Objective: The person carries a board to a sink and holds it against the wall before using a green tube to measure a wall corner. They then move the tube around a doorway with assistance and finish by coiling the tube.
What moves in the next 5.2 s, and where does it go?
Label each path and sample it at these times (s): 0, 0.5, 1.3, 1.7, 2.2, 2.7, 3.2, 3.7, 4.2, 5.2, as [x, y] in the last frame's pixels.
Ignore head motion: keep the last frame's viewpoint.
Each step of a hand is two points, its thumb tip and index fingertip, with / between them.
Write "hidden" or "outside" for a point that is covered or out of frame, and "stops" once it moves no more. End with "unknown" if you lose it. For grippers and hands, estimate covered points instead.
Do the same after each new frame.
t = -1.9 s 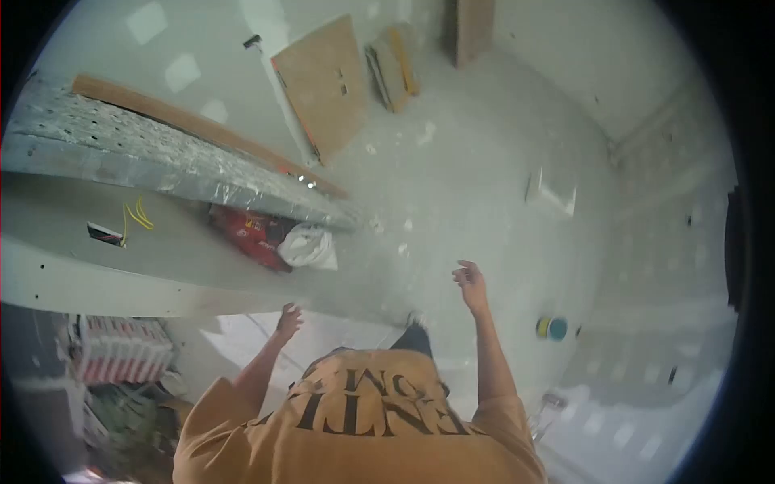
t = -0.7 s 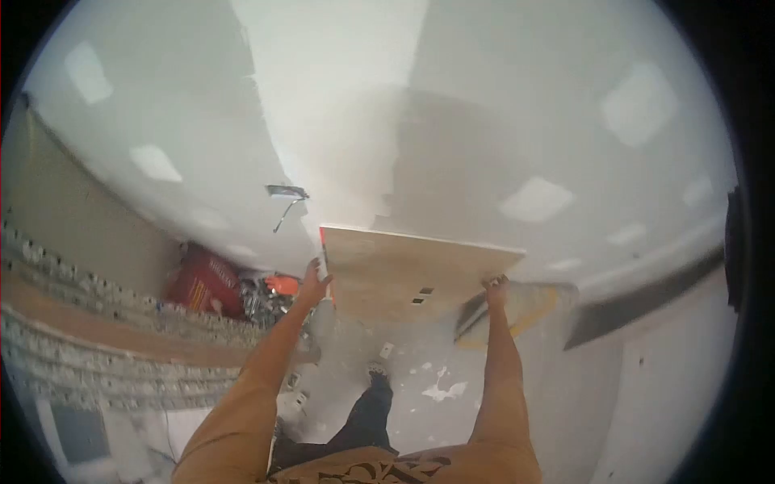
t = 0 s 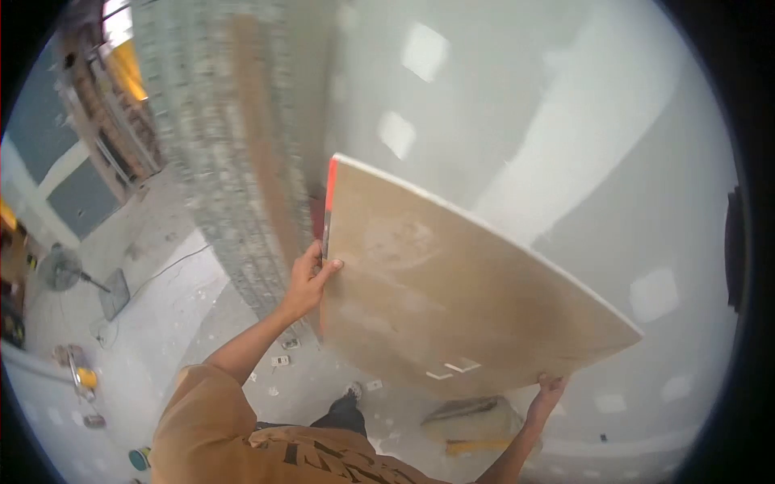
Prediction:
tan board with two cutouts: [448, 296] [90, 201] [66, 135] [91, 92] [85, 131] [64, 180] [84, 196] [107, 267] [142, 242] [428, 127]
left hand: [340, 257]/[335, 251] [10, 198]/[16, 183] [39, 221]/[41, 222] [54, 153]/[55, 156] [69, 147]/[72, 145] [102, 141]/[106, 140] [150, 127]/[161, 129] [135, 134]/[149, 131] [204, 112]/[218, 108] [416, 81]/[425, 84]
right hand: [545, 369]/[558, 359] [219, 237]/[264, 193] [61, 138]/[68, 129] [85, 78]/[95, 69] [56, 134]/[66, 125] [25, 259]/[30, 268] unknown

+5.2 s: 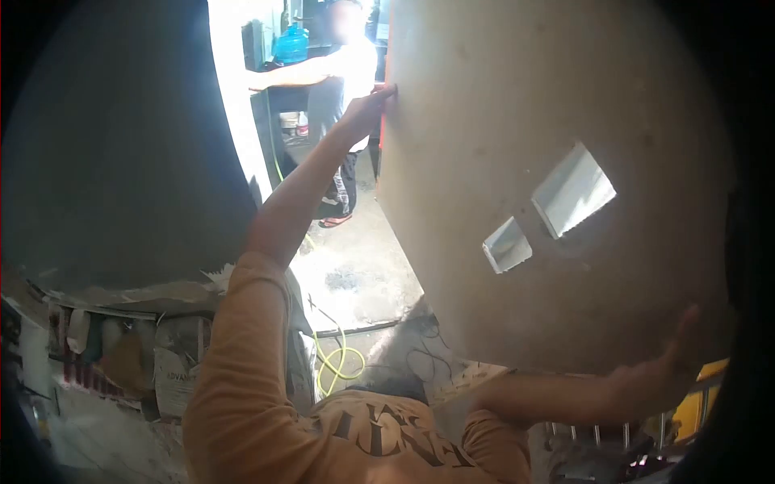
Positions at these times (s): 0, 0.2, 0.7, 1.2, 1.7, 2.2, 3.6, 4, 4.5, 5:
tan board with two cutouts: [545, 169] [528, 162] [454, 107] [423, 76] [399, 54] [397, 49] [321, 48] [314, 51] [304, 53] [301, 51]
left hand: [387, 84]/[396, 87] [397, 89]/[402, 90] [391, 88]/[396, 94] [375, 76]/[377, 76] [359, 60]/[363, 60] [346, 46]/[347, 46] [286, 33]/[286, 33] [274, 40]/[272, 41] [273, 36]/[275, 40] [270, 44]/[268, 47]
right hand: [689, 304]/[691, 314] [645, 253]/[658, 268] [509, 115]/[521, 127] [456, 64]/[465, 72] [419, 42]/[425, 45] [413, 36]/[416, 42] [352, 21]/[353, 21] [345, 26]/[347, 27] [336, 27]/[338, 27] [334, 33]/[337, 33]

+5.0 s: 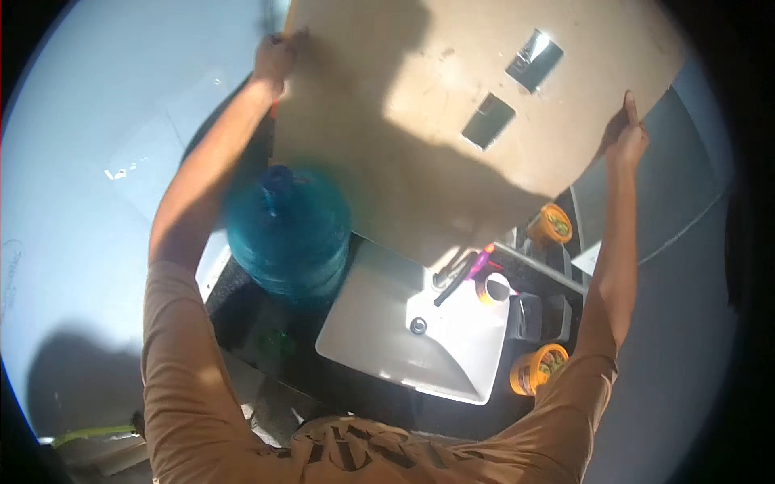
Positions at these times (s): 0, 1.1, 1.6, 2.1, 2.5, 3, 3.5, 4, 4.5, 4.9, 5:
tan board with two cutouts: [454, 103] [413, 111] [405, 109] [391, 107] [382, 101] [381, 93] [373, 89] [371, 93] [385, 97] [369, 89] [371, 91]
left hand: [305, 24]/[297, 38] [256, 44]/[251, 48] [242, 50]/[238, 59] [254, 52]/[240, 67] [252, 43]/[234, 63] [405, 278]/[402, 271] [406, 245]/[409, 239] [405, 231]/[400, 223] [403, 232]/[396, 221] [413, 246]/[410, 234] [413, 244]/[412, 235]
right hand: [627, 90]/[628, 93] [603, 38]/[600, 40] [598, 38]/[591, 36] [581, 22]/[572, 18] [567, 12]/[554, 12] [564, 8]/[552, 18] [565, 10]/[554, 18] [567, 2]/[558, 12] [593, 30]/[584, 27] outside outside

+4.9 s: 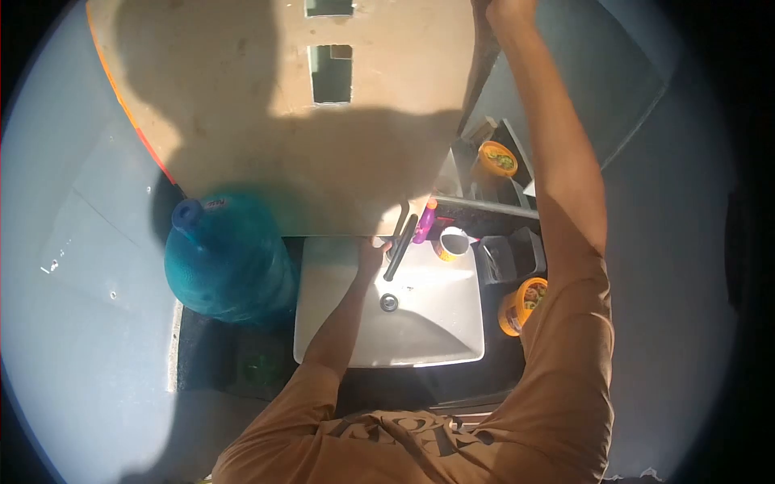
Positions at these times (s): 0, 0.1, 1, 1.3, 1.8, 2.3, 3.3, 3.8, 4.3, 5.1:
tan board with two cutouts: [303, 91] [305, 92] [301, 91] [304, 92] [294, 95] [292, 98] [278, 65] [254, 57] [254, 120] [254, 120]
chrome faucet: [402, 244] [402, 244] [402, 244] [402, 231] [396, 228] [397, 229] [346, 257] [346, 257] [346, 257] [381, 230]
left hand: [388, 238]/[382, 226] [387, 235]/[383, 226] [365, 237]/[370, 246] [400, 239]/[397, 219] [374, 223]/[389, 203] [394, 221]/[394, 215] [159, 111]/[127, 87] [148, 127]/[120, 100] [134, 172]/[114, 146] [371, 230]/[358, 239]
right hand: outside outside outside outside outside outside outside outside [473, 54]/[522, 44] [400, 225]/[396, 228]

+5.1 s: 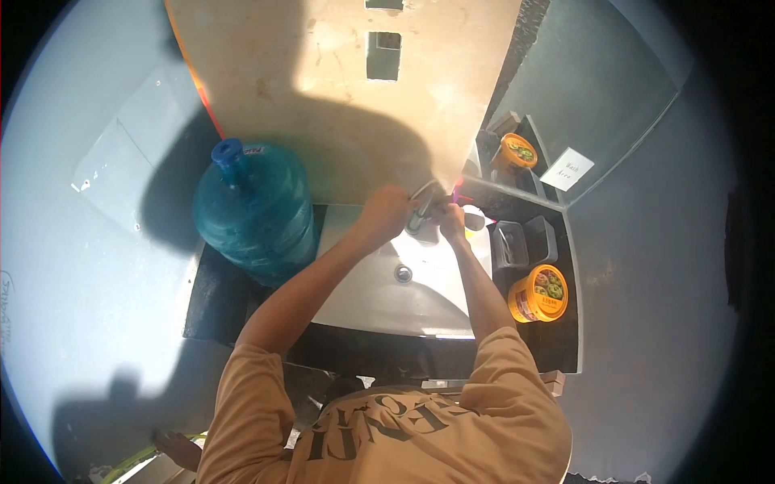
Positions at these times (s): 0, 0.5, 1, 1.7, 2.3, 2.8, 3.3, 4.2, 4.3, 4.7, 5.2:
long green tube: [118, 467] [118, 467] [118, 467] [118, 467] [118, 467] [118, 467] hidden hidden hidden hidden outside
left hand: [417, 199]/[404, 207] [402, 194]/[389, 203] [326, 245]/[320, 231] outside/[369, 475] outside unknown
right hand: [437, 205]/[433, 208] [435, 205]/[434, 210] [399, 315]/[403, 317] outside unknown

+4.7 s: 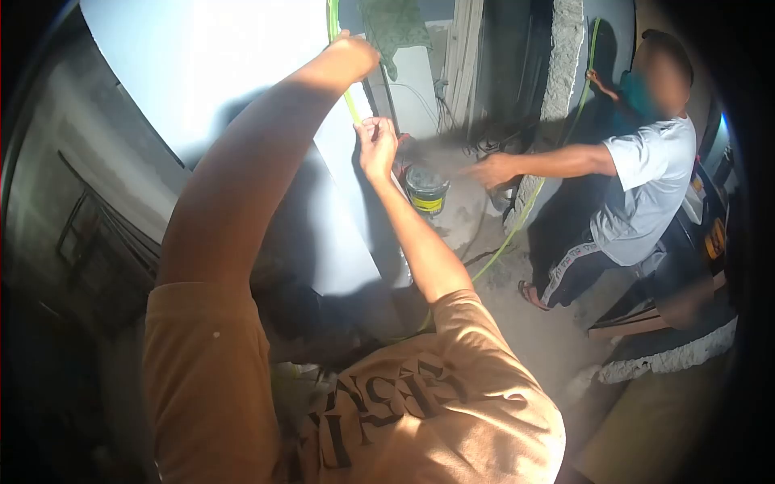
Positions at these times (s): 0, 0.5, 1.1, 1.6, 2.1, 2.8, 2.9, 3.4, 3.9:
long green tube: [356, 121] [379, 167] [398, 202] [380, 202] [388, 187] [388, 181] [392, 187] [388, 201] [393, 204]
left hand: [337, 77]/[357, 67] [371, 65]/[376, 61] [417, 211]/[400, 202] [384, 213]/[382, 208] [388, 197]/[383, 193] [386, 196]/[381, 193] [386, 195]/[381, 193] [463, 384]/[460, 382] [430, 289]/[420, 284]
right hand: [359, 122]/[368, 122] [375, 122]/[379, 117] [363, 145]/[368, 138] [351, 115]/[360, 111] [354, 100]/[363, 92] [362, 122]/[371, 115] stops

